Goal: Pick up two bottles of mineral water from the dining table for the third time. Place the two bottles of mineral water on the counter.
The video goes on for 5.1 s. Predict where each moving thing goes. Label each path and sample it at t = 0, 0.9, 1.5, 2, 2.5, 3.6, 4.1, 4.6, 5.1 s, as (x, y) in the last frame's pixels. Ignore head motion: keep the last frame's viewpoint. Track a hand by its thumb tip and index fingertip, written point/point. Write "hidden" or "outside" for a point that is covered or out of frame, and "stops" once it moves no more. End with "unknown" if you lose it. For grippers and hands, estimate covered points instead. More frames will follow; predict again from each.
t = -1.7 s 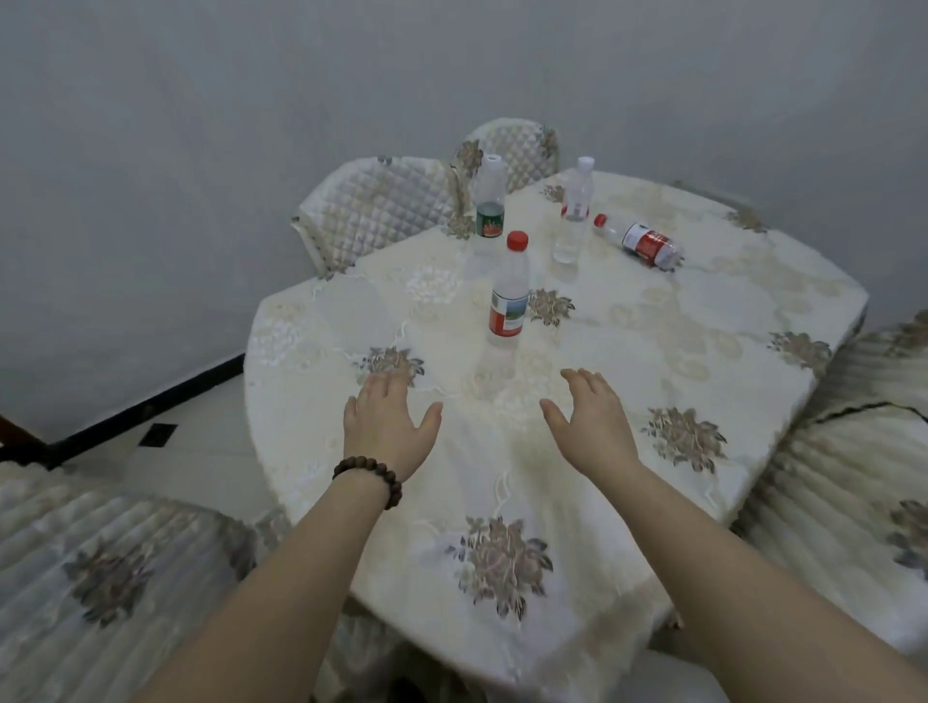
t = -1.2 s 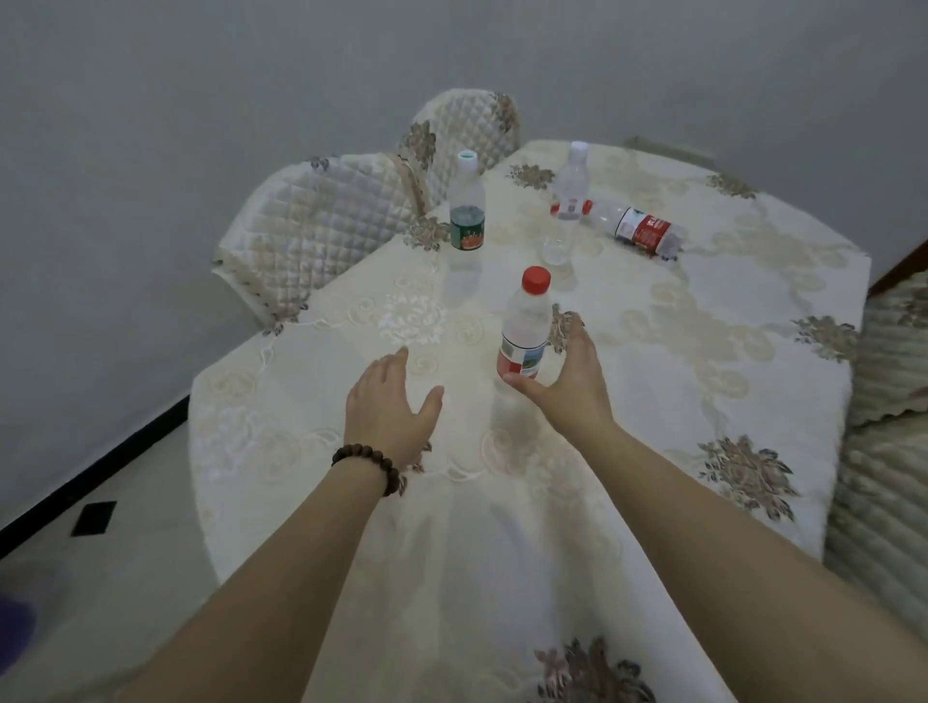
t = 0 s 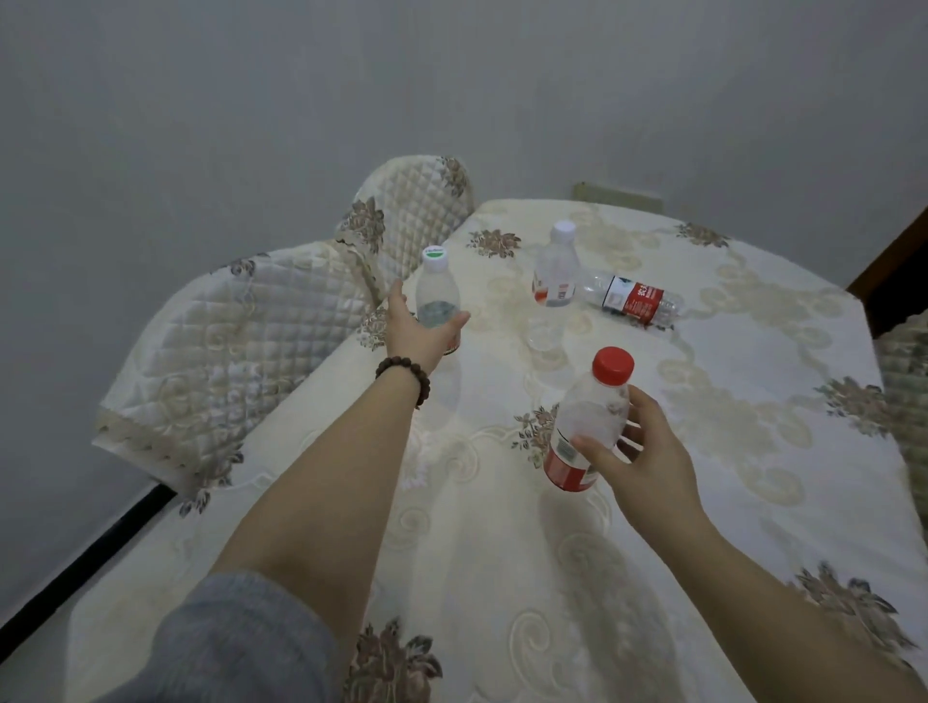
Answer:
red-capped bottle with red and white label: (587, 425) (690, 478) outside hidden hidden hidden hidden hidden hidden
white-capped bottle with green label: (436, 302) (506, 377) outside hidden hidden hidden hidden hidden hidden
left hand: (466, 314)/(400, 283) (539, 388)/(500, 344) outside unknown
right hand: (578, 435)/(610, 383) (690, 497)/(739, 436) outside unknown

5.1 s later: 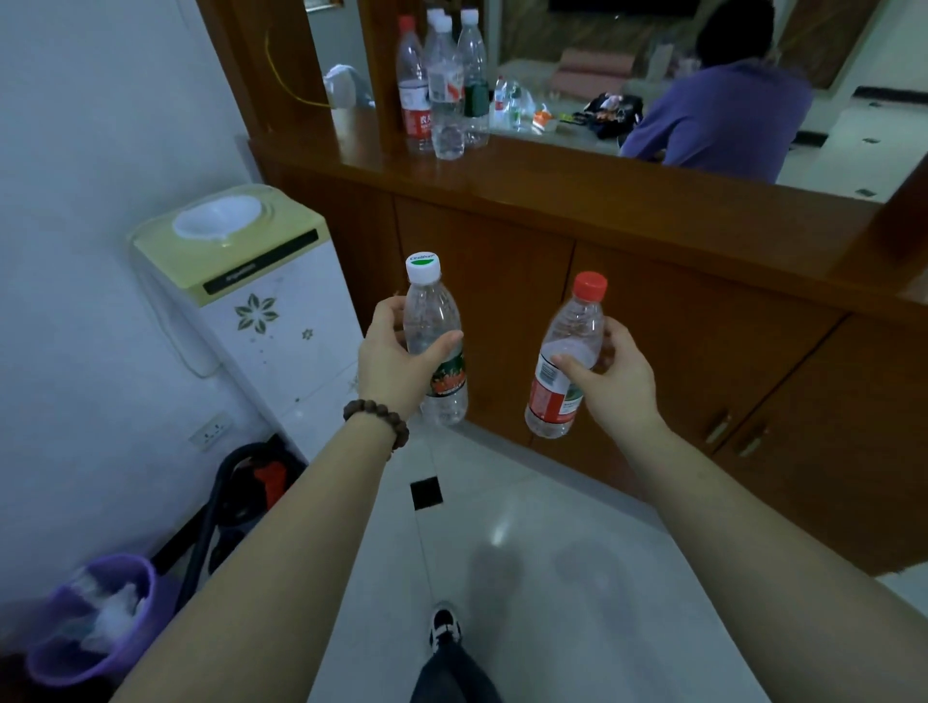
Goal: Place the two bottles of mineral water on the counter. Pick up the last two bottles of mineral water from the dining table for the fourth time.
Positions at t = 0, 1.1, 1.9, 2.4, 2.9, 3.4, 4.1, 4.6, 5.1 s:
red-capped bottle with red and white label: (567, 358) (567, 86) (552, 89) (544, 86) (546, 91) (546, 91) (546, 91) hidden hidden
white-capped bottle with green label: (435, 342) (500, 71) (512, 90) (507, 86) (507, 88) (507, 88) (507, 88) hidden hidden
left hand: (457, 331)/(417, 300) (516, 55)/(494, 42) (525, 73)/(509, 58) (525, 69)/(502, 55) (516, 62)/(492, 37) (510, 116)/(497, 95) (572, 240)/(580, 215) (760, 598)/(831, 560) unknown
right hand: (559, 355)/(588, 317) (559, 76)/(587, 54) (545, 80)/(569, 56) (534, 79)/(561, 55) (539, 85)/(566, 68) (546, 123)/(574, 113) (588, 251)/(629, 253) outside unknown

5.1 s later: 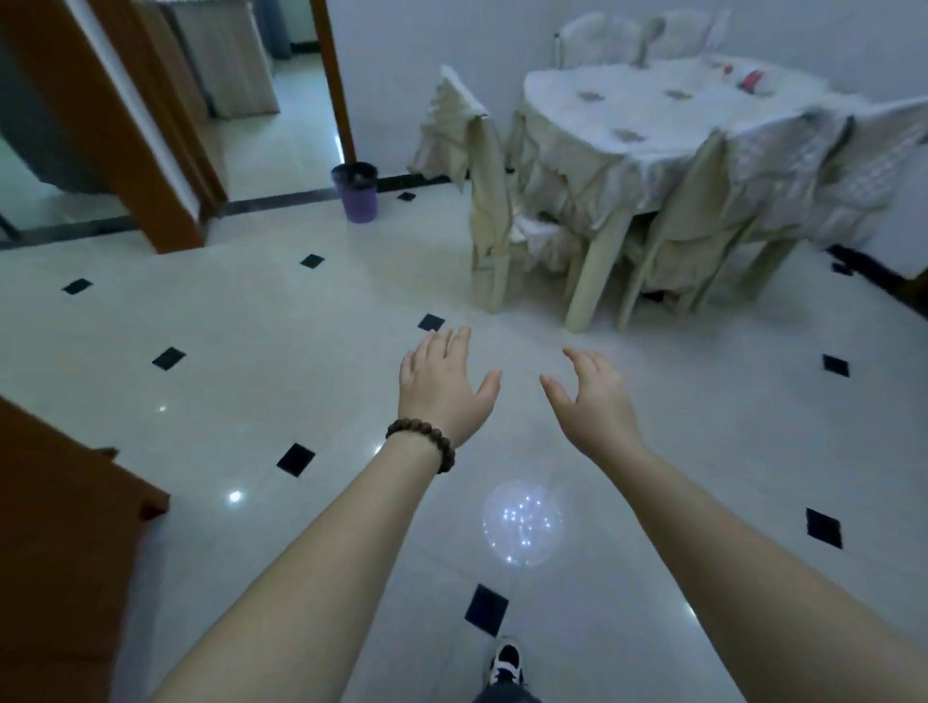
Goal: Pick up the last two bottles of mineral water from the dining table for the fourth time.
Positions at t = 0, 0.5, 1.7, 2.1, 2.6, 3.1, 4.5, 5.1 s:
red-capped bottle with red and white label: (748, 80) (748, 80) (748, 80) (748, 80) (748, 80) (748, 80) (748, 75) (769, 50)
left hand: (493, 366)/(460, 325) (639, 282)/(614, 246) (884, 168)/(873, 146) outside outside/(910, 103) (869, 65)/(846, 58) (755, 75)/(735, 68) (737, 49)/(708, 43)
right hand: (546, 374)/(569, 349) (705, 309)/(725, 296) outside outside outside (909, 67)/(907, 65) (739, 79)/(744, 81) (764, 61)/(764, 53)

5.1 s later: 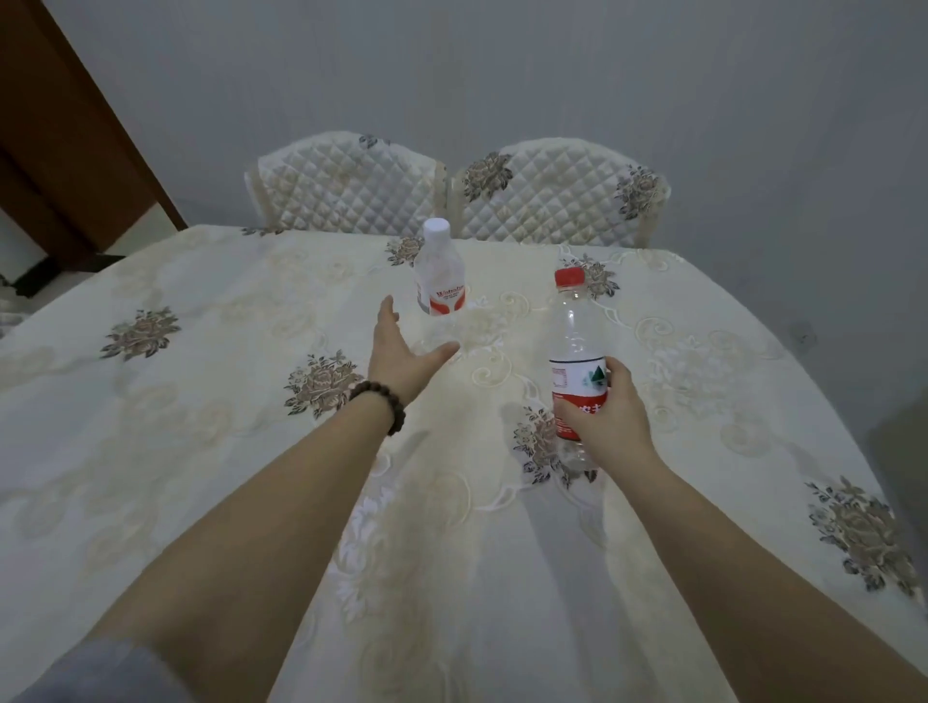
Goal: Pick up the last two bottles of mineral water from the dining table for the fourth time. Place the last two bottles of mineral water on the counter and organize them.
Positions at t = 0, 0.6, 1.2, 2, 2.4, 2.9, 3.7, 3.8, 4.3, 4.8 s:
red-capped bottle with red and white label: (579, 374) (574, 356) (585, 364) (145, 651) hidden hidden hidden hidden hidden hidden
white-capped clear bottle with orange-red label: (441, 290) (442, 291) (427, 311) outside hidden hidden hidden hidden hidden hidden
left hand: (461, 343)/(391, 297) (464, 307)/(433, 288) (457, 332)/(418, 310) outside unknown
right hand: (558, 398)/(590, 361) (555, 388)/(580, 350) (561, 403)/(598, 348) outside/(190, 586) unknown

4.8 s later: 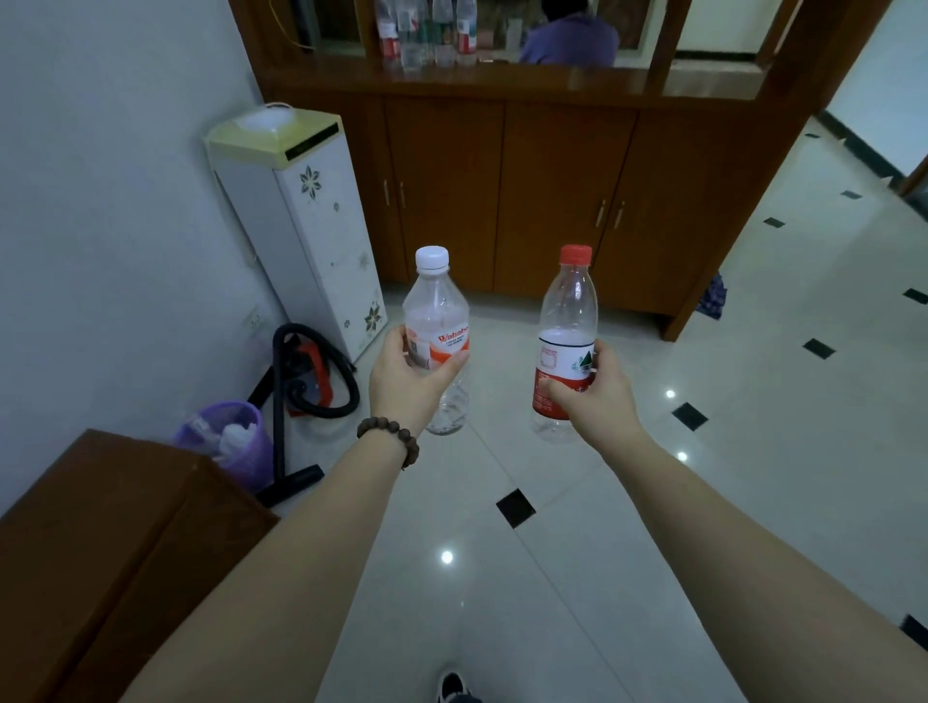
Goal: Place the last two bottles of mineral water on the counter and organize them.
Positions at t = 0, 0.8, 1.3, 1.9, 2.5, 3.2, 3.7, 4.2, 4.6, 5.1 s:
red-capped bottle with red and white label: (566, 344) (575, 163) (568, 106) (508, 18) (472, 23) (463, 29) stops
white-capped clear bottle with orange-red label: (438, 341) (500, 159) (503, 98) (452, 13) (440, 16) (440, 24) stops
left hand: (464, 349)/(428, 329) (518, 163)/(493, 155) (517, 100)/(498, 95) (465, 14)/(446, 8) (453, 20)/(435, 13) (452, 31)/(431, 22) outside outside outside outside
right hand: (541, 379)/(576, 338) (559, 184)/(581, 164) (557, 122)/(575, 105) (499, 34)/(514, 18) (466, 39)/(474, 24) (460, 48)/(466, 26) outside outside outside outside

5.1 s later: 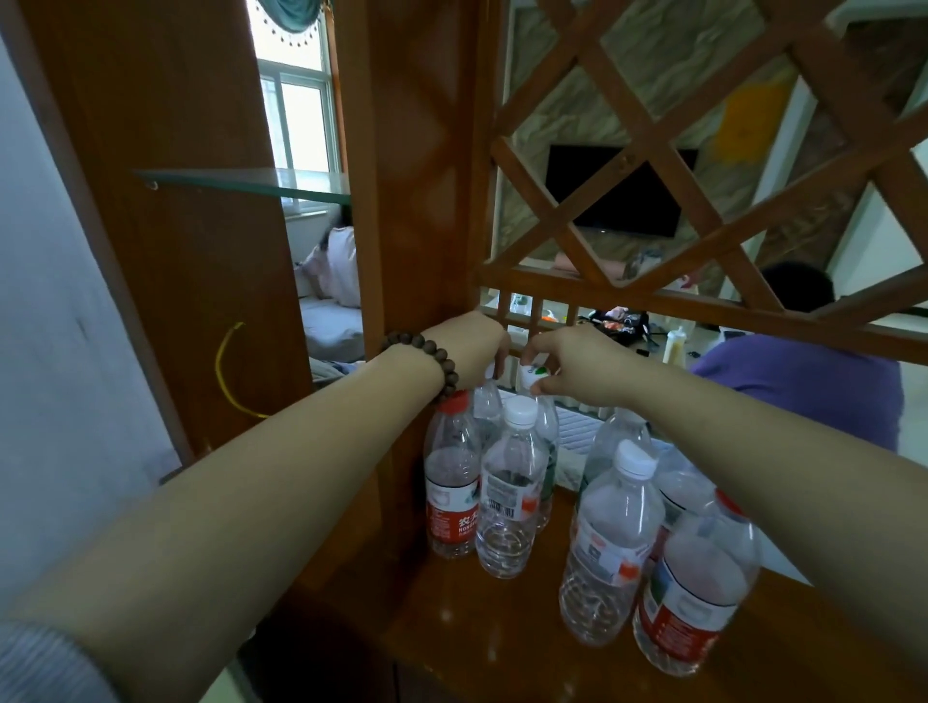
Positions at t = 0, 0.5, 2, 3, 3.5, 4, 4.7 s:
red-capped bottle with red and white label: (679, 490) (679, 490) (693, 476) (691, 518) (684, 520) stops
white-capped bottle with green label: (609, 452) (609, 452) (613, 449) (591, 487) (591, 487) hidden hidden
red-capped bottle with red and white label: (695, 587) (695, 587) (695, 587) (695, 587) (695, 571) (647, 547) (645, 540)
white-capped clear bottle with orange-red label: (610, 545) (610, 545) (610, 545) (610, 545) (596, 535) (581, 525) (581, 524)
left hand: (492, 364)/(505, 348) (481, 396)/(497, 360) (649, 424)/(649, 391) (688, 436)/(677, 398) unknown
right hand: (527, 389)/(522, 360) (522, 408)/(515, 369) (701, 435)/(689, 402) (698, 434)/(699, 406) (715, 518)/(711, 473) (661, 497)/(670, 447) (653, 494)/(661, 434)

